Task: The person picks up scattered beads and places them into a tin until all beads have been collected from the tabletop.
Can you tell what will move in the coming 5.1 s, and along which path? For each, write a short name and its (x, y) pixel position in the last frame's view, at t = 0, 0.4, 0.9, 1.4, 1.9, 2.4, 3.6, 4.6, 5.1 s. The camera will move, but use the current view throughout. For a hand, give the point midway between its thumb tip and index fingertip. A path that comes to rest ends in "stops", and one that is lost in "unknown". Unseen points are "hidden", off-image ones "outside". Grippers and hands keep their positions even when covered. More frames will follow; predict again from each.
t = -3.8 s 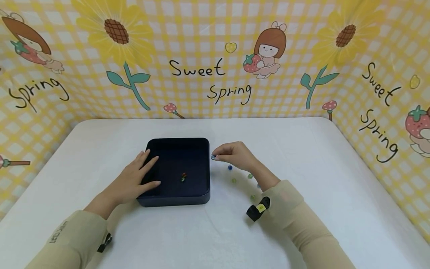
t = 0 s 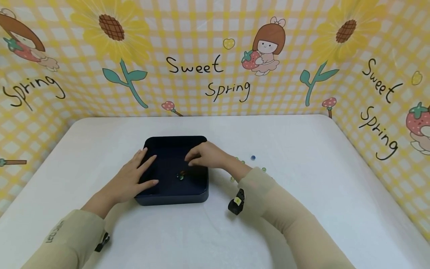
blue glass bead: (253, 158) (253, 158) (253, 158) (253, 158) (253, 158) (253, 158) (252, 157) (239, 153) (222, 152)
right hand: (180, 162) (188, 160) (202, 157) (222, 150) (242, 148) (249, 154) (245, 157) (232, 153) (216, 152)

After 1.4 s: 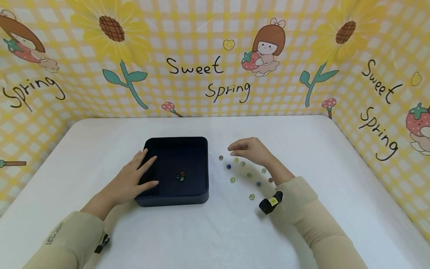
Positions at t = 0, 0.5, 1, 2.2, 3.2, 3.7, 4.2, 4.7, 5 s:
blue glass bead: (253, 158) (253, 158) (253, 158) (253, 158) (240, 154) (223, 153) (203, 156) (193, 158) (186, 159)
right hand: (223, 151) (242, 148) (249, 155) (245, 158) (233, 153) (217, 153) (197, 155) (186, 159) (180, 160)

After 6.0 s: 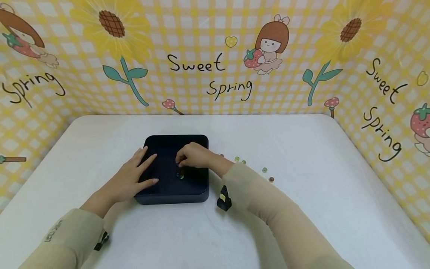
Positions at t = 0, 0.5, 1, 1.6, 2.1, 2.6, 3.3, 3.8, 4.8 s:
right hand: (172, 164) (172, 167) (173, 167) (179, 162) (191, 157) (208, 154) (227, 155) (239, 159) (259, 172)

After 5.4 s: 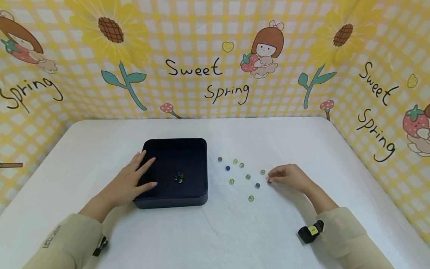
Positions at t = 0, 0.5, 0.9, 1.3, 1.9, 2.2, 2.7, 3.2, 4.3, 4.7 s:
red-brown glass bead: (269, 182) (269, 182) (268, 182) (267, 181) (254, 176) (243, 173) (228, 168) (215, 168) (186, 163) (178, 164)
right hand: (261, 178) (261, 181) (261, 182) (260, 180) (245, 176) (235, 172) (221, 168) (208, 167) (180, 163) (174, 164)

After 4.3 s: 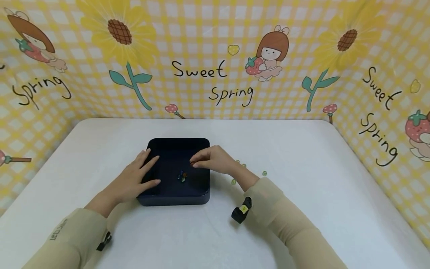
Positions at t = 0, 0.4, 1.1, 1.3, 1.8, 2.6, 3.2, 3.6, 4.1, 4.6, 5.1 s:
red-brown glass bead: (191, 163) (182, 165) (182, 167) (182, 166) (181, 169) (181, 186) stops
right hand: (185, 163) (178, 164) (171, 166) (171, 166) (171, 169) (174, 164) (188, 162) (197, 161) (210, 162) (224, 162) (237, 163)

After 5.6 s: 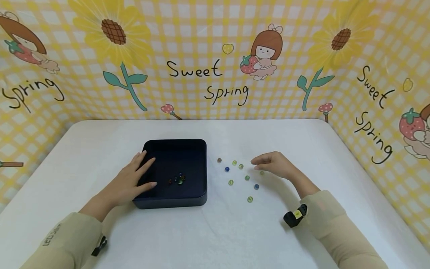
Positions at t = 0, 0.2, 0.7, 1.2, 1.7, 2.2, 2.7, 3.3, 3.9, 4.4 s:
green glass bead: (262, 173) (262, 173) (262, 173) (261, 172) (260, 171) (252, 163) (232, 158) (208, 158) (192, 161) (178, 163)
right hand: (246, 164) (249, 165) (254, 170) (253, 172) (253, 170) (244, 163) (225, 159) (202, 158) (186, 160) (173, 162)

